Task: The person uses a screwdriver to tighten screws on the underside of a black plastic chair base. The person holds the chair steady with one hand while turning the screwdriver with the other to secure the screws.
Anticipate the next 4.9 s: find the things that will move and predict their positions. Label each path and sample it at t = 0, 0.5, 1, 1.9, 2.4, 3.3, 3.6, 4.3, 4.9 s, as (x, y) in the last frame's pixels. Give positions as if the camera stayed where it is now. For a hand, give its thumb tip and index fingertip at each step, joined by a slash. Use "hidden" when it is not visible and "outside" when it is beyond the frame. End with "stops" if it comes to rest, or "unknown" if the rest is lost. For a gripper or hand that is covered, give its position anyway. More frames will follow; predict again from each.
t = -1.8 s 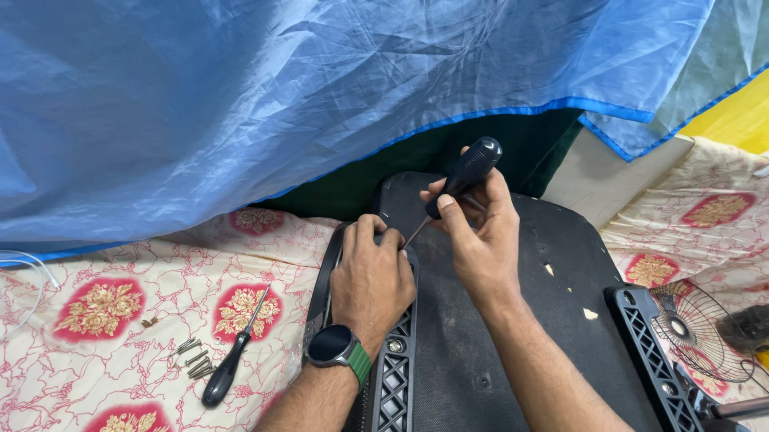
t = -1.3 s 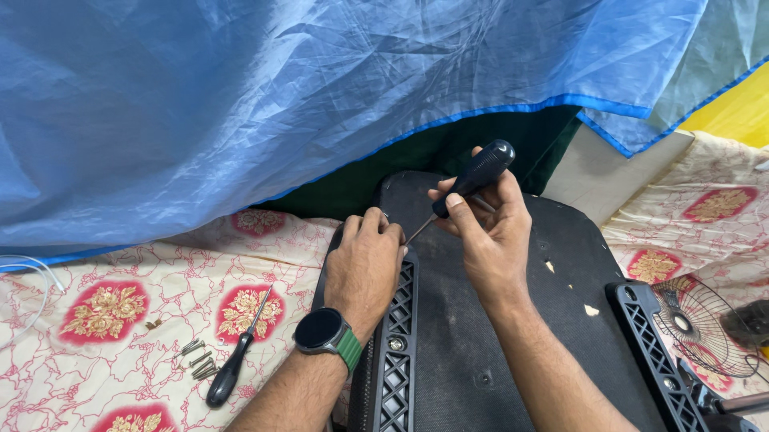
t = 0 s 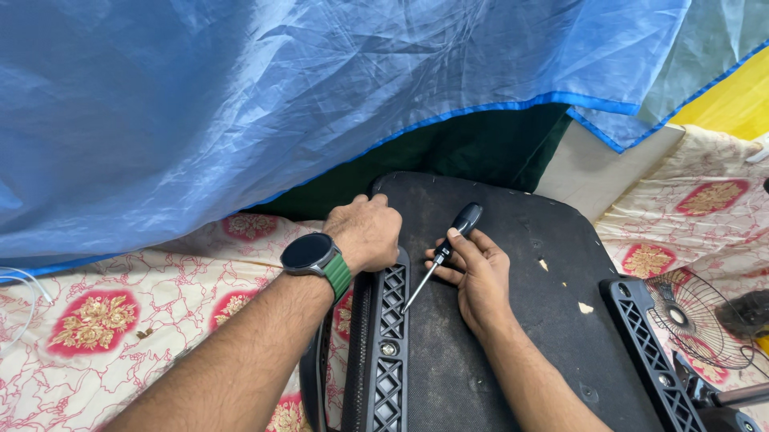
large black-handled screwdriver: (446, 250) (444, 249) (445, 250) (443, 252) (442, 249) (443, 245) (445, 246) (429, 251) (384, 250)
metal armrest screw: hidden hidden (406, 242) (394, 263) (405, 265) (410, 271) (410, 271) (371, 276) (339, 279)
left hand: (386, 252)/(381, 238) (395, 252)/(383, 246) (407, 237)/(397, 241) (387, 257)/(390, 240) (402, 266)/(399, 260) (411, 277)/(401, 266) (410, 278)/(403, 267) (389, 280)/(388, 276) (333, 284)/(337, 280)
right hand: (455, 230)/(447, 231) (454, 230)/(445, 231) (455, 231)/(448, 231) (453, 232)/(446, 233) (453, 231)/(453, 225) (453, 228)/(457, 221) (454, 229)/(452, 225) (437, 235)/(431, 237) (392, 233)/(394, 231)

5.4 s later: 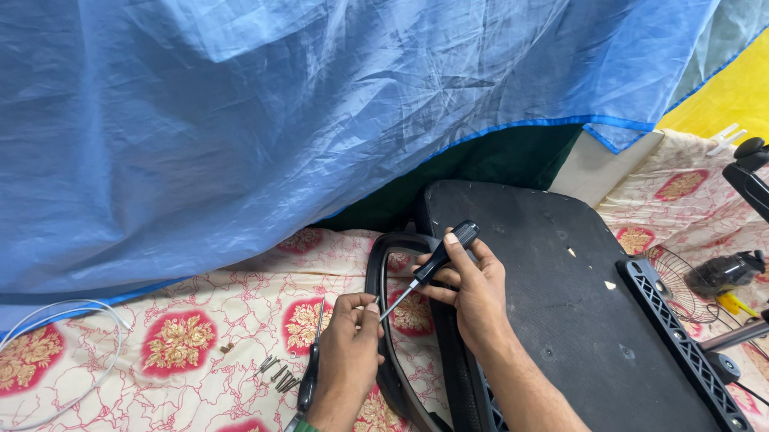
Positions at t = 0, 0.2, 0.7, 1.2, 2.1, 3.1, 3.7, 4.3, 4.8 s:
large black-handled screwdriver: (429, 269) (426, 272) (400, 295) (385, 309) (369, 328) (562, 287) (561, 284) (544, 284) (534, 286)
metal armrest screw: (374, 301) (359, 306) (339, 334) (312, 345) (269, 361) hidden hidden hidden hidden
left hand: (374, 308)/(373, 306) (363, 310)/(361, 308) (339, 341)/(337, 336) (310, 360)/(303, 355) (268, 373)/(265, 358) (492, 329)/(439, 324) (491, 328)/(470, 335) (489, 332)/(470, 335) (493, 330)/(448, 339)
right hand: (454, 239)/(446, 235) (452, 240)/(442, 242) (419, 271)/(422, 265) (392, 304)/(403, 285) (377, 331)/(388, 307) (580, 267)/(609, 243) (572, 262)/(593, 235) (540, 270)/(568, 235) (538, 280)/(576, 211)

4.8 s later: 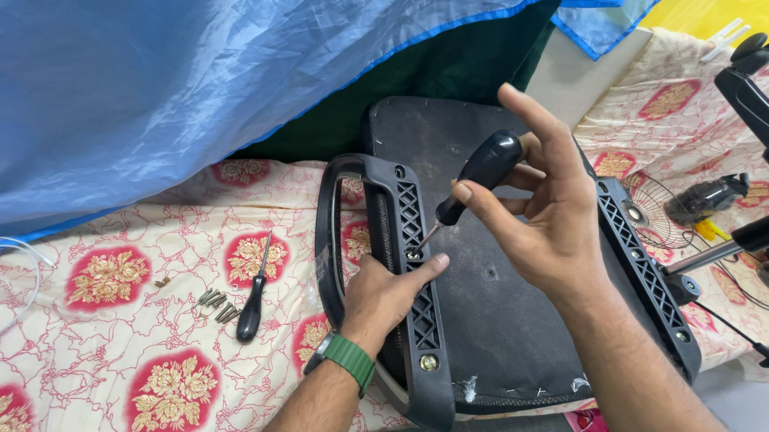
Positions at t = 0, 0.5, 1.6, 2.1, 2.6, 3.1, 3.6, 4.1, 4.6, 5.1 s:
large black-handled screwdriver: (460, 200) (466, 205) (467, 204) (458, 205) (455, 207) (461, 209) (465, 205) (448, 209) (457, 219) (443, 214)
left hand: (441, 263)/(401, 276) (439, 260)/(383, 269) (440, 266)/(401, 272) (439, 260)/(391, 265) (442, 262)/(387, 265) (440, 260)/(393, 267) (440, 257)/(385, 259) (439, 261)/(388, 268) (440, 265)/(381, 267) (436, 266)/(387, 265)
right hand: (464, 194)/(509, 104) (471, 181)/(481, 137) (486, 167)/(472, 127) (456, 159)/(485, 152) (427, 199)/(464, 177) (470, 221)/(458, 203) (454, 175)/(526, 198) (458, 219)/(450, 202) (452, 223)/(482, 202) (449, 227)/(466, 199)

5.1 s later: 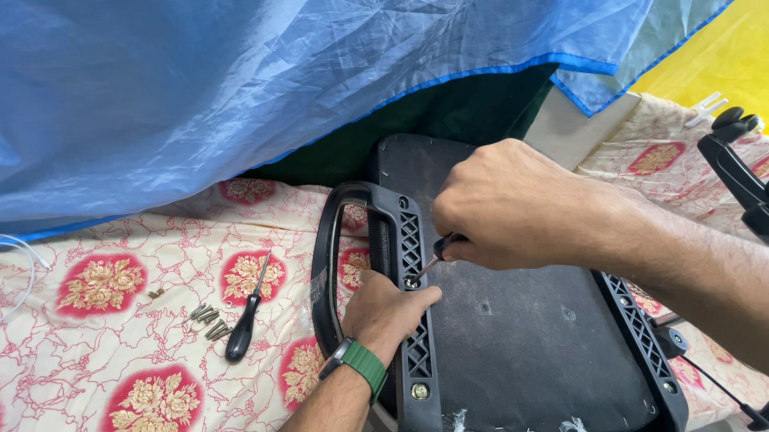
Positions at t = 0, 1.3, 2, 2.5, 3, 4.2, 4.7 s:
large black-handled screwdriver: (446, 246) (464, 260) (453, 237) (454, 246) (456, 254) (452, 243) (449, 249)
left hand: (434, 296)/(386, 292) (410, 257)/(412, 288) (415, 254)/(399, 291) (415, 254)/(402, 291) (416, 254)/(397, 290) stops
right hand: (451, 259)/(468, 233) (465, 250)/(499, 259) (461, 235)/(438, 238) (473, 235)/(482, 232) (463, 263)/(429, 253) (425, 228)/(447, 208) (439, 241)/(420, 220)

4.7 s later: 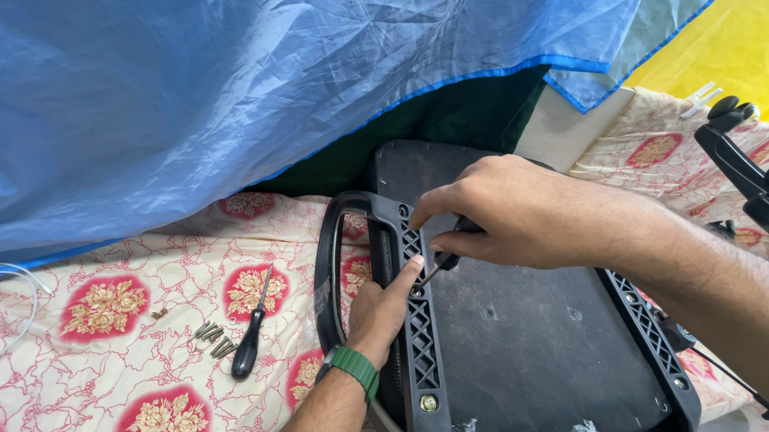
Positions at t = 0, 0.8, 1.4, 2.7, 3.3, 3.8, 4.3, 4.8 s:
large black-handled screwdriver: (449, 256) (459, 251) (461, 249) (460, 242) (458, 242) (453, 242) (466, 250) (465, 245)
left hand: (418, 261)/(395, 298) (418, 261)/(398, 298) (419, 261)/(398, 298) (434, 293)/(403, 246) (434, 298)/(423, 270) stops
right hand: (440, 247)/(419, 228) (450, 234)/(455, 220) (458, 263)/(442, 225) (466, 207)/(508, 176) (465, 212)/(497, 178) (472, 216)/(481, 174) (496, 209)/(511, 192) (499, 208)/(505, 188)

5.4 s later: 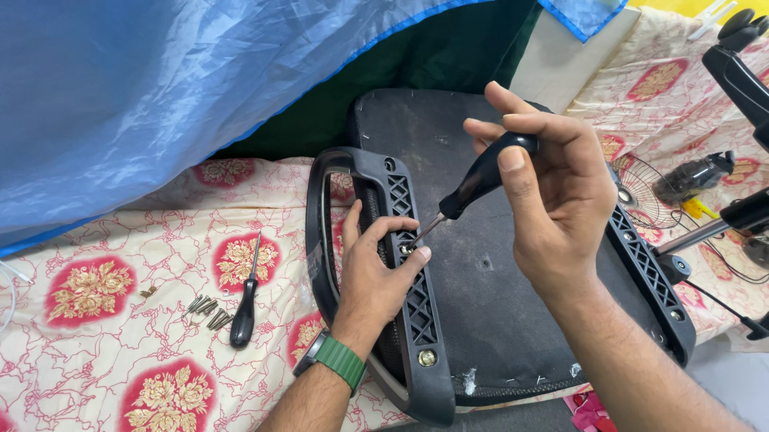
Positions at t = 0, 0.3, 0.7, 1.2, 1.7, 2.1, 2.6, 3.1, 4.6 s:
large black-handled screwdriver: (463, 197) (458, 197) (451, 190) (450, 196) (450, 195) (453, 204) (448, 204) (451, 202) (456, 195)
right hand: (511, 153)/(517, 126) (476, 153)/(502, 124) (487, 154)/(485, 100) (485, 162)/(485, 106) (483, 156)/(490, 99) (472, 156)/(484, 120) (459, 167)/(469, 127) (456, 168)/(473, 128) (483, 153)/(481, 118)

